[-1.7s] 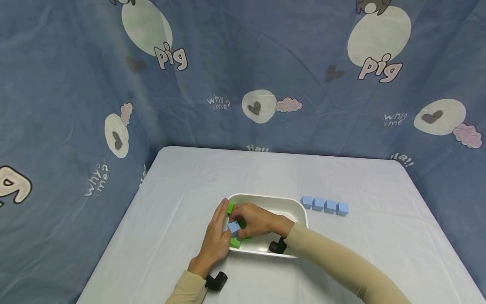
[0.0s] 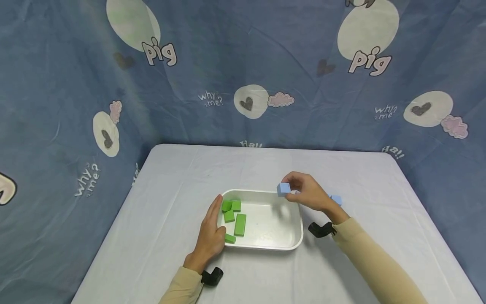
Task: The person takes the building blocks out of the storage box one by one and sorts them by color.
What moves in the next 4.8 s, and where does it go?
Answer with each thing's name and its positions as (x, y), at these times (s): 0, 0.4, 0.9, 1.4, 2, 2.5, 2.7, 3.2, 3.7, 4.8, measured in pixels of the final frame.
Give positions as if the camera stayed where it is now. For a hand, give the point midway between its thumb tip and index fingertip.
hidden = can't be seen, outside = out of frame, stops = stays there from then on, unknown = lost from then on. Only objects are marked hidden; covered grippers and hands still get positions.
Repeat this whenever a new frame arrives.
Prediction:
light blue cube block: (283, 189) (309, 183) (342, 182) (352, 190) (349, 202) stops
right hand: (276, 191) (300, 184) (333, 182) (343, 189) (340, 201) (339, 203) (340, 199) (337, 185) (306, 177) (250, 192)

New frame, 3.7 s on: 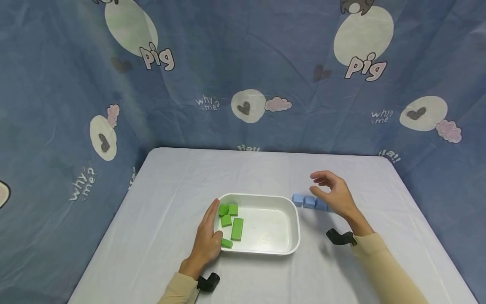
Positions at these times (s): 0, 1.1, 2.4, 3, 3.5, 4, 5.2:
long green rectangular block: (237, 229) (237, 229) (237, 234) (237, 232) (238, 220) (259, 203) (313, 208)
right hand: (303, 181) (247, 196) (233, 233) (232, 230) (233, 219) (253, 204) (305, 209)

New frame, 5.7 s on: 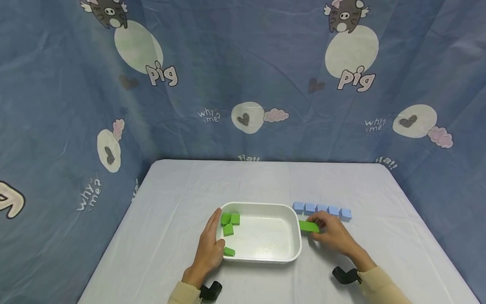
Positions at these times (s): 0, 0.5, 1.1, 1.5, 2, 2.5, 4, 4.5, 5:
right hand: (301, 228) (298, 231) (303, 212) (292, 197) (265, 189) (242, 193) (225, 218) (225, 222) (229, 224)

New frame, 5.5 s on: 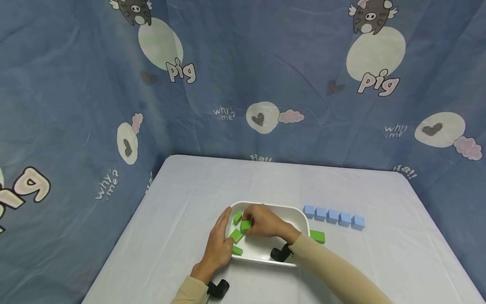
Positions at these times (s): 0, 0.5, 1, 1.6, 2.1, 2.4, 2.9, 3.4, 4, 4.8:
small green square block: (245, 226) (256, 214) (283, 202) (320, 205) (333, 212) (337, 221) (336, 235) (334, 238) stops
right hand: (239, 226) (249, 215) (275, 203) (311, 206) (324, 213) (328, 222) (327, 236) (325, 238) (324, 222) (294, 201)

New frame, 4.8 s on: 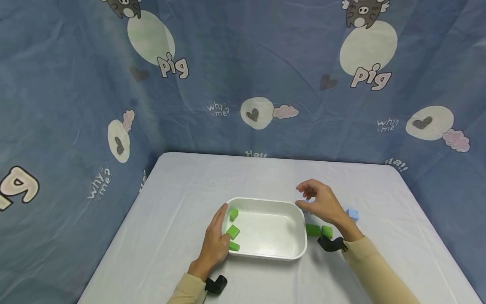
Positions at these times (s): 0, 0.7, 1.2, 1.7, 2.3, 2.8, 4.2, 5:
small green square block: (233, 215) (233, 215) (233, 215) (233, 215) (234, 214) (235, 214) (251, 209) (294, 196)
right hand: (289, 196) (258, 192) (237, 199) (231, 204) (229, 214) (227, 216) (242, 209) (284, 197)

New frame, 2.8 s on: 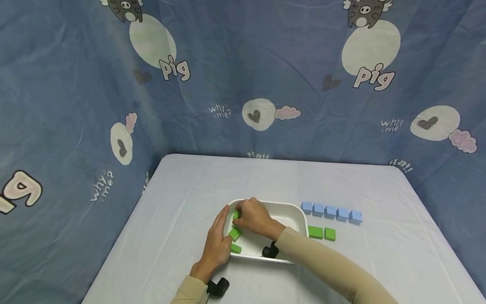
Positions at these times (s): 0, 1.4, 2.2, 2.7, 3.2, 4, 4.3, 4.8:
small green square block: (237, 215) (252, 211) (296, 198) (325, 202) (344, 217) (347, 234) stops
right hand: (229, 217) (244, 211) (286, 199) (315, 203) (334, 216) (338, 234) stops

